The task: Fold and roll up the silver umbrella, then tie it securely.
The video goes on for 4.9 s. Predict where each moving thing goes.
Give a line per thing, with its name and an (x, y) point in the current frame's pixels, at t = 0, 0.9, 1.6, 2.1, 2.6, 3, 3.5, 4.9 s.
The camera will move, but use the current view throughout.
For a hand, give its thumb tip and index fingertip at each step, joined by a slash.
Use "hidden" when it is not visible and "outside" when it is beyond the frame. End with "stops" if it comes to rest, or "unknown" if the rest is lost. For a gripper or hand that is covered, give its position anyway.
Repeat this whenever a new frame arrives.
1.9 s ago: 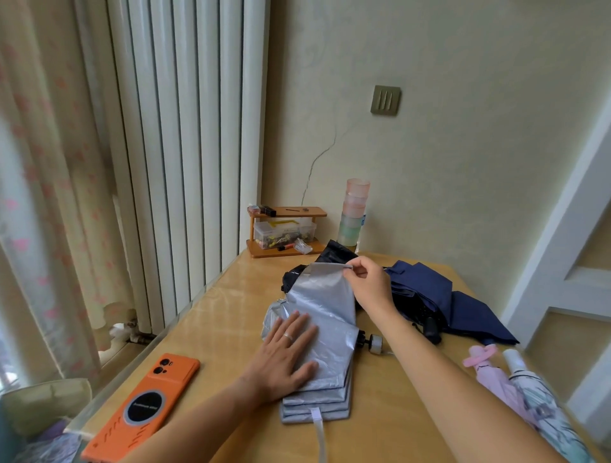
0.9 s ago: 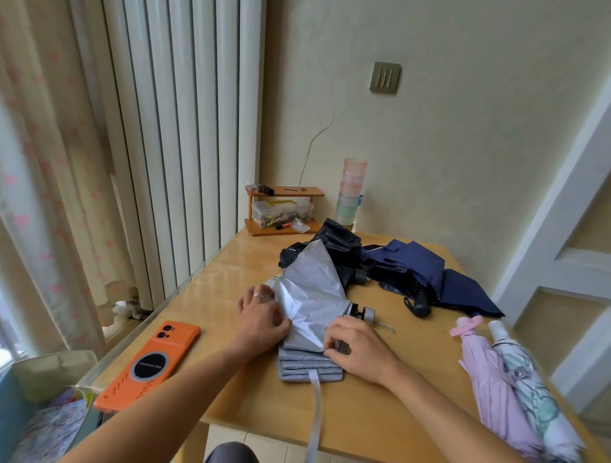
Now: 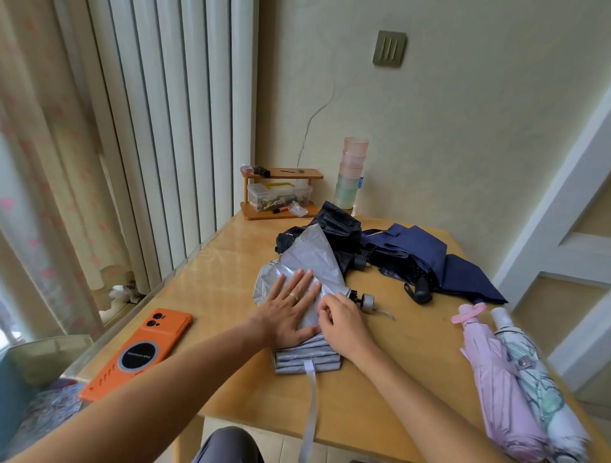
left hand: (321, 322)/(316, 281) (320, 332)/(313, 282) (321, 329)/(314, 279) (320, 327)/(319, 288) (320, 326)/(319, 288) (320, 326)/(317, 284) (303, 308)/(308, 279) (313, 320)/(303, 283)
right hand: (325, 310)/(324, 316) (345, 269)/(346, 273) (322, 238)/(329, 236) (345, 214)/(344, 206) (345, 217)/(344, 219) (342, 227)/(344, 229) (315, 317)/(311, 316) (322, 262)/(338, 268)

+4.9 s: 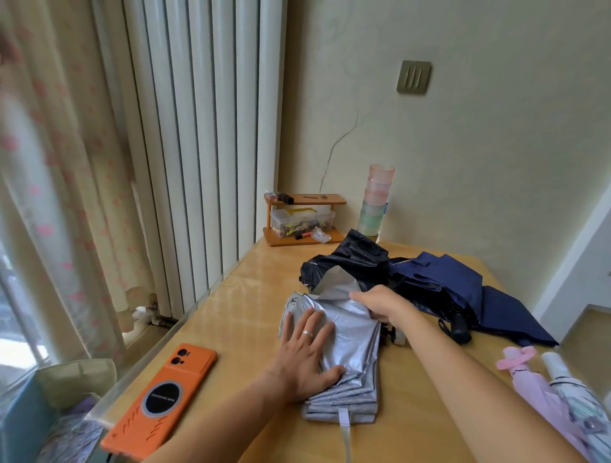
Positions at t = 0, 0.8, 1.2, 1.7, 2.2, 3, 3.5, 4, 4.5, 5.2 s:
silver folding umbrella: (338, 341) (340, 339) (340, 339) (340, 337) (340, 337) (339, 352) (340, 355) stops
left hand: (342, 362)/(330, 318) (343, 363)/(332, 319) (344, 361)/(332, 319) (343, 365)/(332, 321) (344, 361)/(335, 324) (321, 332)/(304, 346) (321, 317)/(310, 304) (332, 360)/(341, 329) (332, 363)/(351, 341) (340, 355)/(341, 347)
right hand: (350, 296)/(367, 302) (367, 281)/(371, 268) (362, 274)/(367, 280) (359, 269)/(374, 275) (350, 264)/(355, 274) (340, 361)/(331, 362) (361, 361)/(358, 361) (373, 359)/(355, 347) (368, 347)/(368, 360) (370, 330)/(365, 324)

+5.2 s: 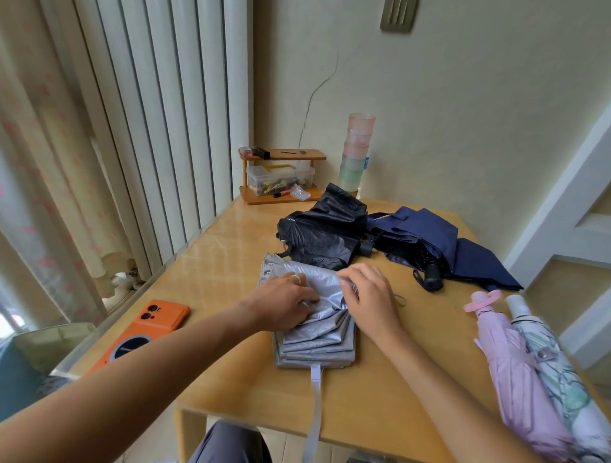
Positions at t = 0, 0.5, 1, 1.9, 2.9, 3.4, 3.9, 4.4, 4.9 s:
silver folding umbrella: (312, 308) (313, 311) (313, 311) (314, 283) (318, 284) (321, 264) (318, 262) (321, 253) (316, 262)
left hand: (315, 305)/(317, 298) (313, 279)/(311, 260) (304, 295)/(306, 271) (305, 269)/(310, 252) (299, 284)/(300, 266) (302, 264)/(303, 227) (292, 272)/(294, 252) (305, 257)/(304, 235) (307, 275)/(300, 248)
right hand: (345, 280)/(341, 275) (323, 286)/(329, 275) (322, 289)/(329, 275) (328, 263)/(338, 253) (332, 273)/(361, 260) (334, 271)/(367, 249) (335, 268)/(367, 251) (348, 274)/(364, 264) (321, 273)/(351, 255)

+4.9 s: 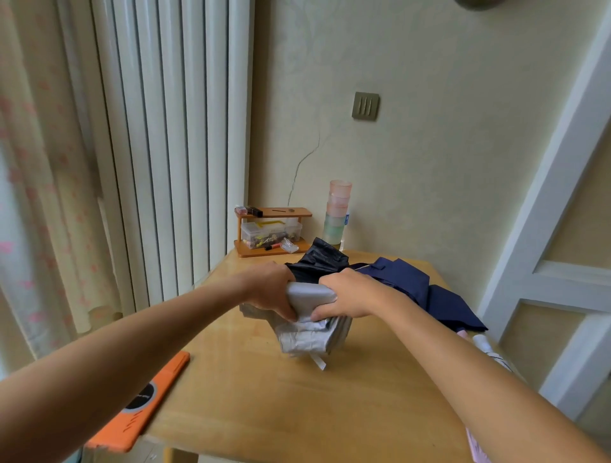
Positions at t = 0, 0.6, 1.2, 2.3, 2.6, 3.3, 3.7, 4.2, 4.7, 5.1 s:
silver folding umbrella: (305, 306) (302, 308) (301, 301) (310, 321) (306, 311) (304, 316) (307, 320) (309, 311) (302, 305) (292, 305)
left hand: (297, 319)/(291, 295) (295, 324)/(292, 305) (281, 304)/(285, 294) (295, 327)/(289, 302) (285, 327)/(282, 317) (283, 332)/(285, 322) (286, 319)/(291, 307) (297, 322)/(298, 309) (296, 327)/(287, 321) (301, 324)/(292, 327)
right hand: (308, 316)/(333, 300) (321, 320)/(340, 310) (304, 313)/(337, 298) (330, 334)/(341, 325) (317, 319)/(338, 306) (330, 325)/(337, 316) (327, 340)/(340, 326) (329, 318)/(341, 318) (339, 307)/(331, 276) (310, 301)/(308, 325)

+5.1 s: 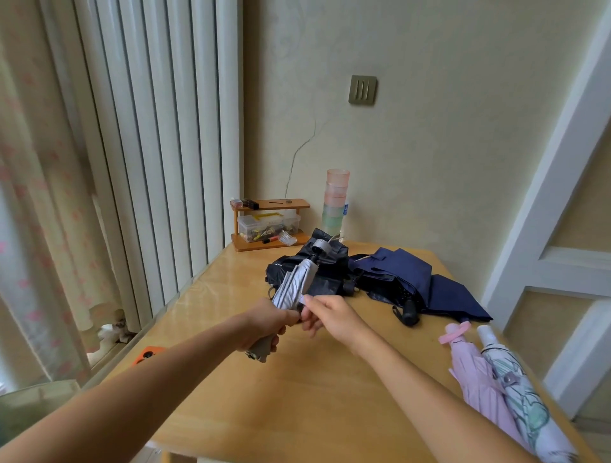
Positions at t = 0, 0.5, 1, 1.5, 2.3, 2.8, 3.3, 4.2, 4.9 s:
silver folding umbrella: (287, 301) (295, 307) (308, 304) (282, 293) (302, 312) (297, 314) (287, 313) (285, 324) (291, 323)
left hand: (297, 319)/(288, 323) (303, 330)/(291, 326) (319, 325)/(316, 332) (284, 315)/(272, 319) (311, 320)/(315, 336) (303, 325)/(298, 322) (290, 317)/(302, 320) (293, 295)/(299, 333) (299, 330)/(285, 321)
right hand: (305, 295)/(304, 320) (300, 299)/(296, 302) (309, 291)/(306, 302) (312, 296)/(307, 312) (311, 288)/(306, 304) (301, 297)/(304, 314) (301, 305)/(297, 305) (295, 314)/(293, 310) (334, 279)/(327, 290)

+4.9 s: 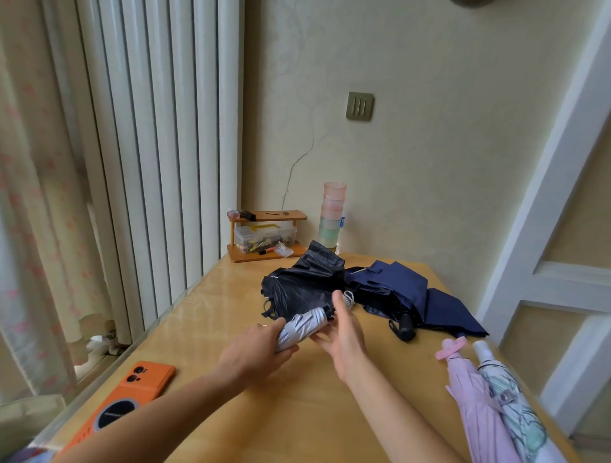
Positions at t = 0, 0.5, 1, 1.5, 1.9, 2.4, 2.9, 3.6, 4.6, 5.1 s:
silver folding umbrella: (286, 337) (280, 344) (276, 335) (267, 339) (270, 338) (265, 342) (262, 354) (255, 357) (292, 357) (390, 406)
left hand: (294, 345)/(280, 335) (299, 347)/(285, 351) (312, 326)/(299, 324) (308, 319)/(297, 328) (310, 325)/(299, 332) (308, 325)/(296, 328) (318, 336)/(305, 338) (310, 347)/(294, 341) (304, 361)/(293, 345) (407, 395)/(387, 375)
right hand: (330, 293)/(323, 303) (329, 300)/(326, 306) (309, 308)/(310, 313) (310, 310)/(307, 306) (313, 314)/(310, 308) (308, 317)/(312, 314) (312, 323)/(320, 329) (315, 318)/(318, 340) (343, 325)/(340, 334) (466, 359)/(472, 353)

